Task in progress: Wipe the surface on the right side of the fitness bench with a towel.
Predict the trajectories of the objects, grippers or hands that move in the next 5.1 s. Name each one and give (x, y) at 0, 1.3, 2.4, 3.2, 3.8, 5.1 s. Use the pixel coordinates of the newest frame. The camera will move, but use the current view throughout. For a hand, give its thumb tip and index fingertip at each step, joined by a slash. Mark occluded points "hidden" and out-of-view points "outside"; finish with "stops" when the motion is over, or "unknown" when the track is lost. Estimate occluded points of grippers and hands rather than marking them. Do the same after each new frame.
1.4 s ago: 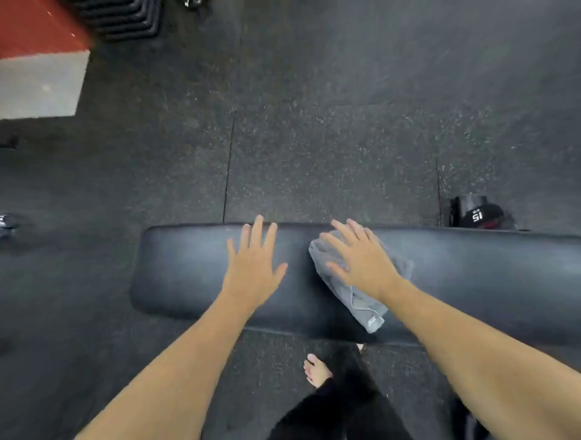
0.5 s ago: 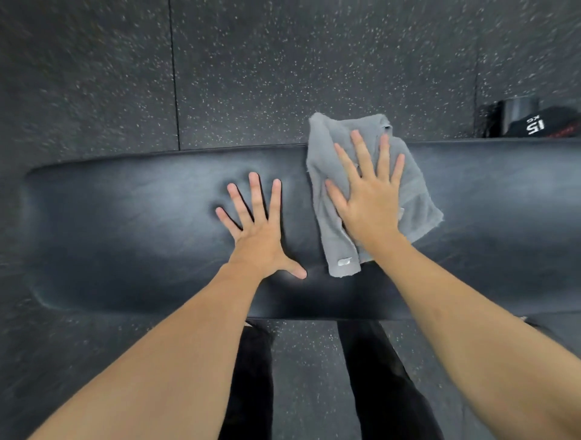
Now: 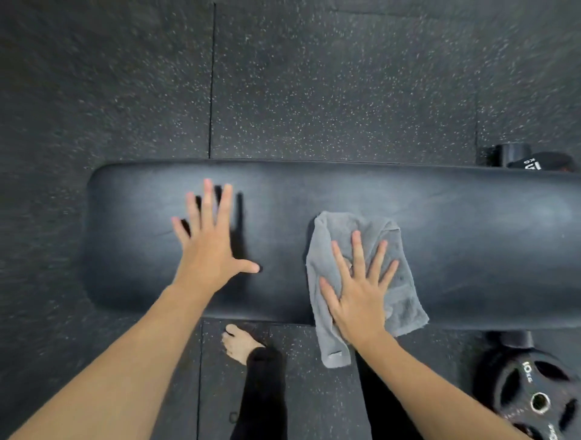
gray towel: (361, 279) (154, 189) (176, 212) (359, 288) (340, 213) (497, 279)
left hand: (266, 273)/(223, 184) (114, 253)/(98, 222) (113, 263)/(98, 241) (261, 270)/(204, 202) (259, 273)/(210, 205) (403, 289)/(352, 197)
right hand: (323, 275)/(336, 240) (110, 175)/(122, 148) (138, 207)/(146, 174) (333, 295)/(341, 258) (303, 200)/(317, 167) (467, 271)/(478, 243)

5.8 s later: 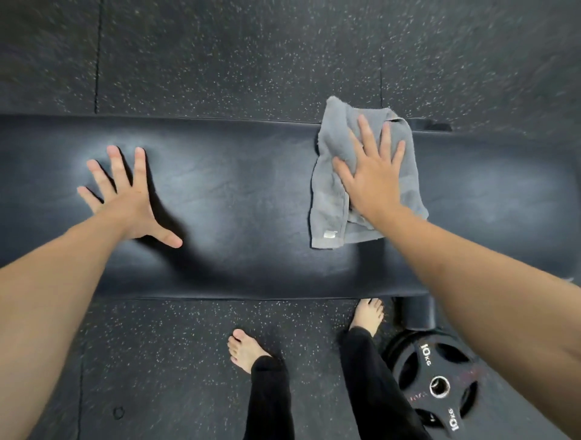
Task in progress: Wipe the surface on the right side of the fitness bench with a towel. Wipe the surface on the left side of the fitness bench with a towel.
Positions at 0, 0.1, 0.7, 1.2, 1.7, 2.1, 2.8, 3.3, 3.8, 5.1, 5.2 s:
gray towel: (365, 174) (361, 193) (462, 251) (427, 180) (494, 192) (515, 254) (529, 171) (549, 249) (517, 168) (289, 150) (311, 155)
left hand: (186, 250)/(137, 149) (185, 251)/(138, 153) (362, 197)/(333, 158) (350, 195)/(331, 158) (350, 194)/(332, 157) (349, 193)/(332, 158) (452, 181)/(452, 145) (453, 182)/(453, 146) (451, 183)/(451, 146) (244, 185)/(232, 149) (245, 185)/(234, 150)
right hand: (337, 158)/(348, 130) (330, 183)/(345, 150) (434, 252)/(443, 219) (400, 160)/(412, 132) (474, 176)/(487, 149) (486, 260)/(497, 229) (537, 139)/(541, 124) (527, 254)/(538, 228) (503, 128)/(501, 128) (248, 117)/(265, 131) (272, 121)/(289, 133)

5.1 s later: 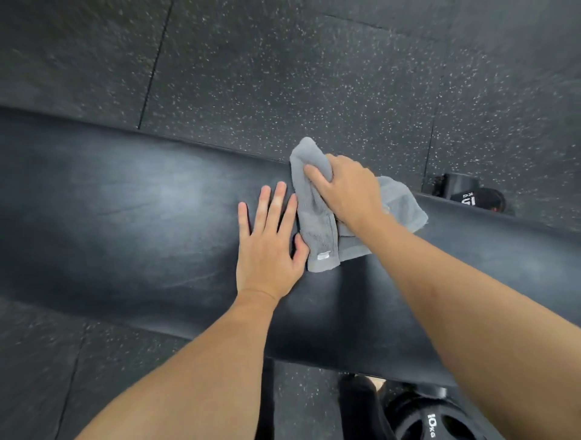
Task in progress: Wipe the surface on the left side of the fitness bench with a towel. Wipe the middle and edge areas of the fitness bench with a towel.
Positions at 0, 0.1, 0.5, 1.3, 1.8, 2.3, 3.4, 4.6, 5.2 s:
gray towel: (347, 207) (369, 216) (427, 232) (193, 176) (255, 201) (141, 161) outside outside (31, 284)
left hand: (293, 235)/(289, 195) (294, 235)/(290, 196) (297, 232)/(291, 195) (94, 187)/(79, 151) (93, 188)/(76, 151) (95, 191)/(80, 156) outside outside (29, 268)/outside
right hand: (311, 165)/(325, 182) (336, 174)/(349, 187) (403, 199)/(409, 192) (151, 131)/(178, 148) (227, 169)/(247, 158) (92, 120)/(118, 131) outside (9, 193)/(24, 160) (38, 215)/(43, 182)

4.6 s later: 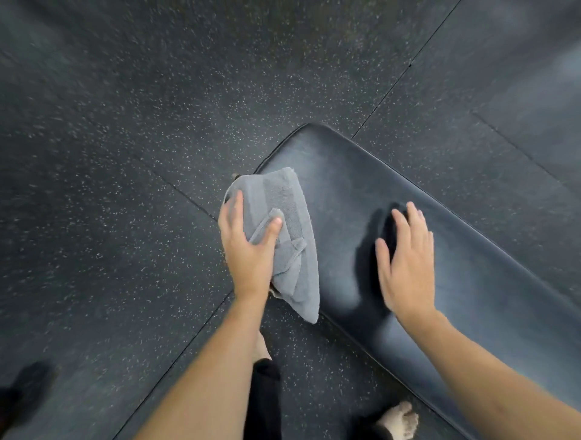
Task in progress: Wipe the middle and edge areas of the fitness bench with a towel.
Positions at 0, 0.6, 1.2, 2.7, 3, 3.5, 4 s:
gray towel: (277, 236) (362, 321) (309, 278) (420, 388) outside outside outside
left hand: (279, 217)/(242, 189) (368, 307)/(319, 296) (277, 258)/(247, 251) (422, 389)/(382, 373) outside/(442, 422) outside (519, 436)/(509, 403)
right hand: (383, 240)/(394, 215) (384, 263)/(385, 232) (394, 272)/(397, 241) (484, 389)/(476, 349) (488, 406)/(472, 368) outside outside

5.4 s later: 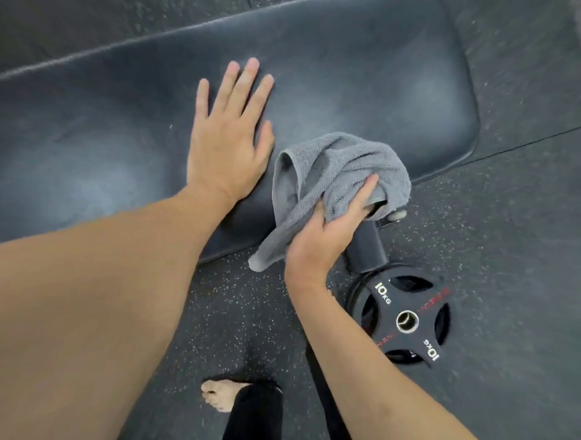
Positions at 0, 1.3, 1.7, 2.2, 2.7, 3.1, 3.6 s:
gray towel: (334, 189) (441, 83) (410, 34) (322, 37) (182, 68) (160, 72) (26, 115)
left hand: (264, 119)/(263, 76) (261, 121)/(262, 77) (261, 123)/(262, 77) (267, 121)/(261, 79) outside outside outside
right hand: (322, 198)/(376, 176) (462, 51)/(454, 60) outside (286, 6)/(293, 16) (140, 33)/(157, 50) (121, 38)/(144, 55) outside/(12, 90)

